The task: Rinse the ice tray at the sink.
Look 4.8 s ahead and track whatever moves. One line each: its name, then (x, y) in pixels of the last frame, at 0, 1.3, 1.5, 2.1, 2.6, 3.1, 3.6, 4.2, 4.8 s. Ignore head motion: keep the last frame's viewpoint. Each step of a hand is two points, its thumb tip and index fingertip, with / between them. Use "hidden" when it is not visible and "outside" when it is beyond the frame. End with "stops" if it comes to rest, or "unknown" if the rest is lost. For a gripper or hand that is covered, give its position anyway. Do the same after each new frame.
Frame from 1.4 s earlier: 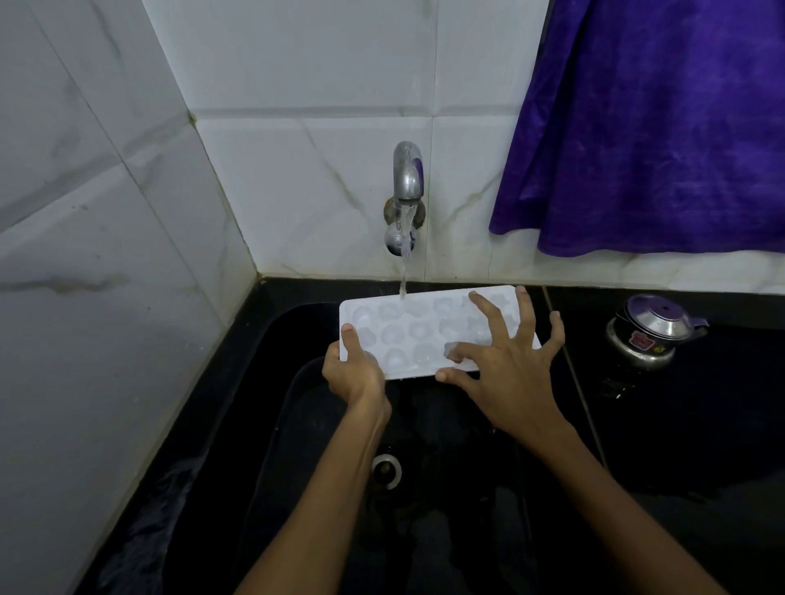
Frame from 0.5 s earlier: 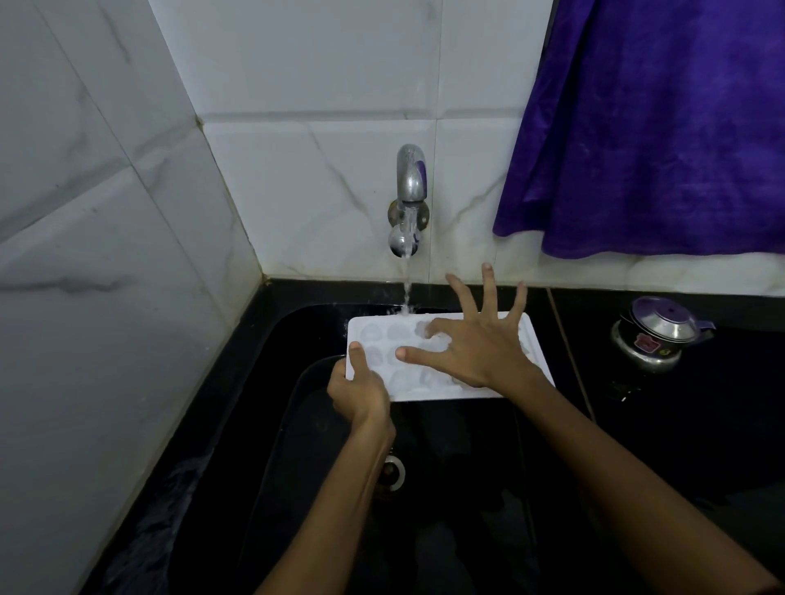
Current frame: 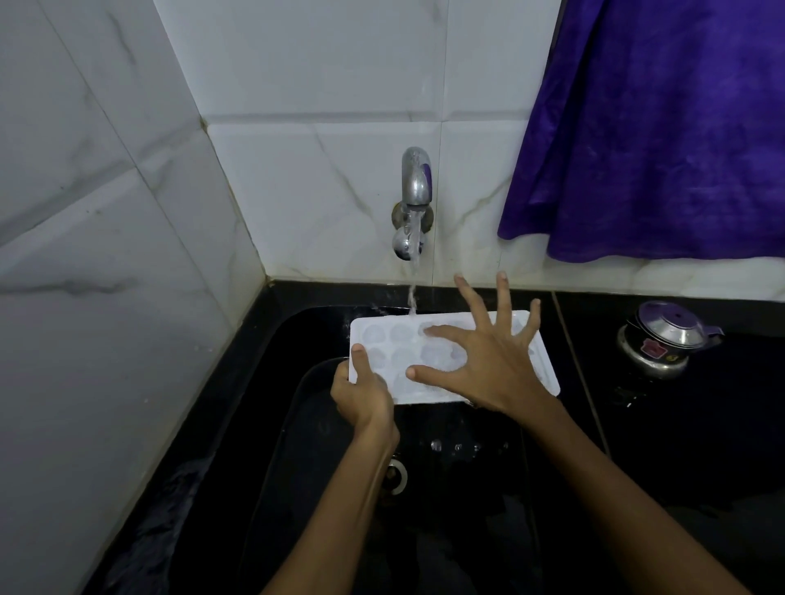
white ice tray: (451, 357) (449, 353) (461, 359) (485, 369) (462, 352) (457, 357) (463, 350) (489, 363) (461, 363)
left hand: (355, 345)/(373, 356) (353, 351)/(376, 353) (360, 352)/(384, 354) (386, 354)/(412, 357) (364, 350)/(387, 347) (365, 354)/(388, 354) (367, 352)/(391, 349) (389, 358)/(410, 356) (370, 358)/(392, 356)
right hand: (403, 378)/(420, 341) (411, 420)/(430, 375) (413, 423)/(439, 390) (405, 382)/(422, 343) (417, 349)/(415, 350) (403, 365)/(404, 362) (421, 392)/(415, 381) (406, 348)/(398, 342) (399, 366)/(388, 375)

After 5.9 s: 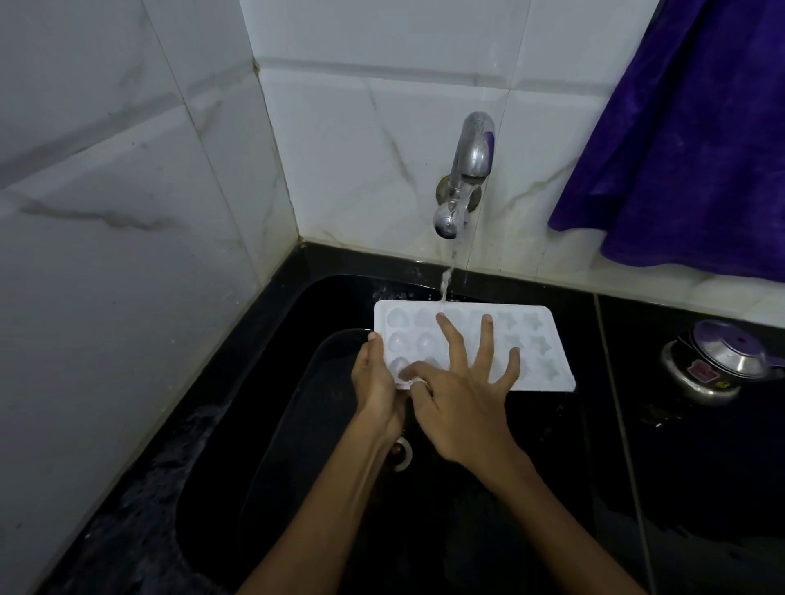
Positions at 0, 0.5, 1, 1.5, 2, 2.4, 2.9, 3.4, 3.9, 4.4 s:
white ice tray: (471, 346) (470, 352) (444, 352) (437, 354) (419, 360) (426, 390) (419, 457) (421, 467) (430, 448) (425, 443)
left hand: (380, 334)/(402, 335) (374, 337)/(395, 338) (351, 334)/(376, 334) (344, 336)/(368, 337) (326, 345)/(347, 343) (339, 364)/(366, 365) (335, 433)/(339, 445) (329, 442)/(340, 447) (328, 434)/(336, 434) (311, 441)/(318, 417)
right hand: (414, 369)/(402, 367) (429, 341)/(404, 353) (427, 210)/(429, 216) (433, 212)/(435, 212) (511, 324)/(500, 334) (518, 399)/(499, 398) (510, 482)/(502, 478) (513, 492)/(504, 467) (537, 472)/(533, 480) (537, 480)/(530, 460)

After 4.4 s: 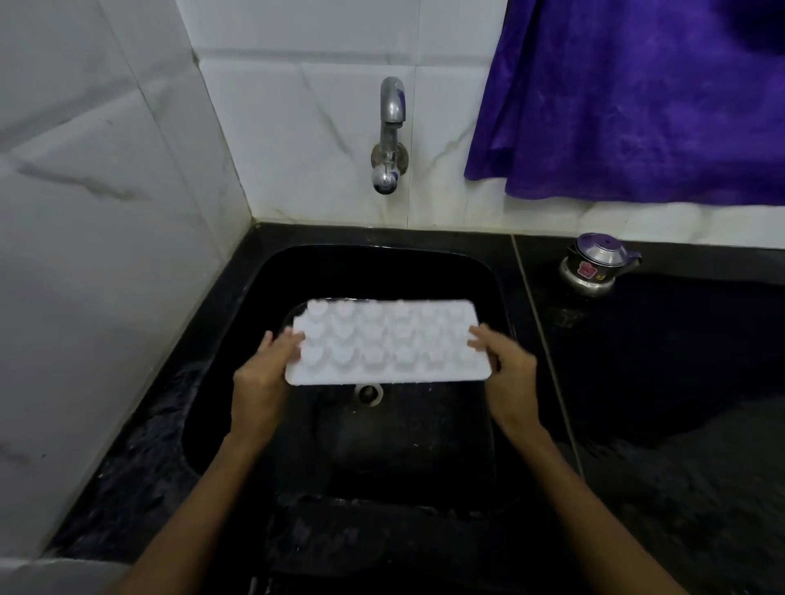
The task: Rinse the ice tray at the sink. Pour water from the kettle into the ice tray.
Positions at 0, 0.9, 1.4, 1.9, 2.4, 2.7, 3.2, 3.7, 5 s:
white ice tray: (388, 342) (400, 319) (382, 372) (384, 398) (406, 375) (497, 399) (699, 427) (685, 419) (681, 419)
left hand: (294, 362)/(298, 341) (294, 345)/(292, 330) (291, 379)/(291, 363) (294, 395)/(299, 381) (293, 368)/(302, 358) (388, 382)/(389, 354) (590, 404)/(576, 388) (589, 411)/(569, 390) (607, 264)/(573, 258)
right hand: (473, 351)/(465, 334) (497, 348)/(498, 328) (477, 395)/(473, 370) (484, 425)/(478, 398) (535, 398)/(520, 378) (640, 413)/(652, 395) outside (774, 421)/(758, 399) (613, 270)/(615, 273)

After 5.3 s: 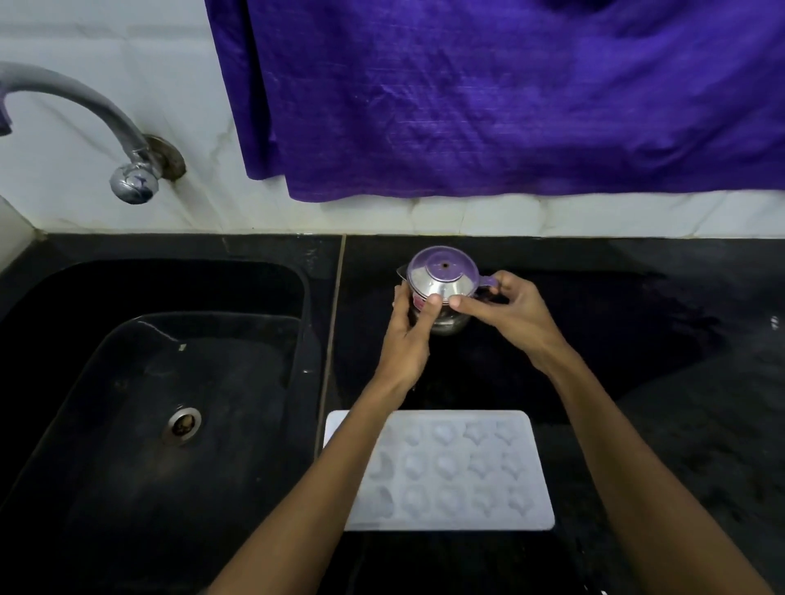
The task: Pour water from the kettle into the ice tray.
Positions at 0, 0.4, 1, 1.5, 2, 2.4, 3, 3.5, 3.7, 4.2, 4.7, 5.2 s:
small steel kettle with purple lid: (443, 288) (596, 412) (611, 464) (601, 458) (605, 460) (613, 495) (617, 507) (629, 515) (635, 542) (629, 549) (630, 550) (592, 472)
left hand: (443, 298)/(424, 277) (601, 422)/(561, 390) (587, 454)/(601, 460) (575, 450)/(596, 459) (589, 455)/(593, 456) (595, 489)/(596, 487) (588, 496)/(604, 498) (617, 518)/(610, 500) (626, 545)/(613, 524) (599, 544)/(603, 528) (605, 547)/(606, 531) (568, 470)/(568, 460)
right hand: (456, 308)/(473, 301) (629, 450)/(630, 413) (626, 490)/(641, 456) (603, 465)/(646, 459) (619, 482)/(643, 457) (634, 531)/(652, 491) (635, 539)/(663, 503) (654, 558)/(676, 519) (667, 592)/(682, 544) outside/(676, 546) outside/(673, 546) (596, 494)/(629, 466)

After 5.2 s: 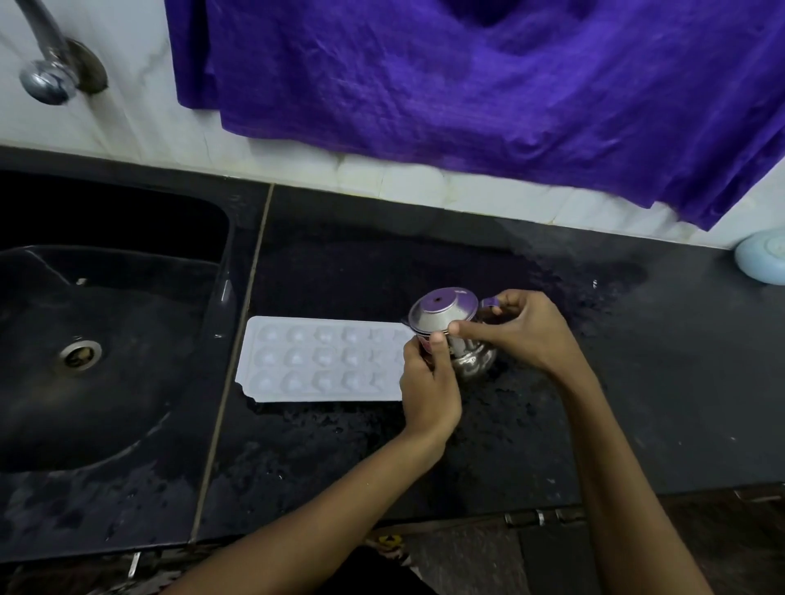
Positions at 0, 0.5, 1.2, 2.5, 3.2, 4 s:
small steel kettle with purple lid: (453, 331) (439, 328) (449, 346) (449, 375) (449, 374) (413, 331)
left hand: (436, 327)/(440, 333) (420, 325)/(431, 337) (435, 346)/(443, 354) (431, 374)/(439, 383) (433, 374)/(442, 380) (389, 323)/(402, 338)
right hand: (449, 327)/(477, 327) (431, 320)/(469, 322) (448, 344)/(472, 337) (450, 377)/(477, 366) (454, 375)/(479, 364) (401, 319)/(438, 318)

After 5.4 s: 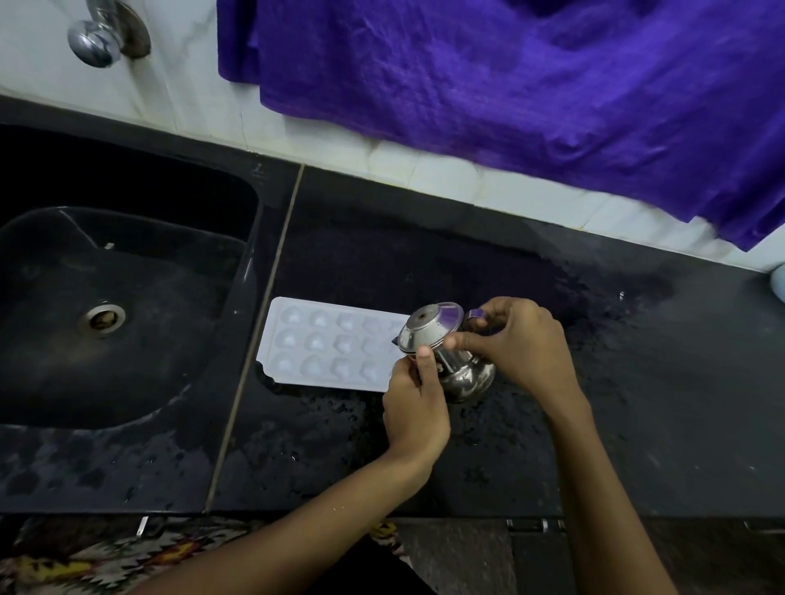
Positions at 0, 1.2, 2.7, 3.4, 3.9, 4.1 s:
small steel kettle with purple lid: (446, 350) (446, 375) (408, 316) (414, 340) (417, 337) (420, 342)
left hand: (423, 340)/(437, 361) (425, 370)/(438, 397) (382, 305)/(399, 321) (390, 336)/(404, 352) (398, 333)/(406, 345) (405, 345)/(413, 359)
right hand: (441, 338)/(472, 334) (445, 367)/(476, 361) (404, 295)/(427, 295) (415, 318)/(433, 313) (428, 316)/(442, 316) (436, 321)/(449, 323)

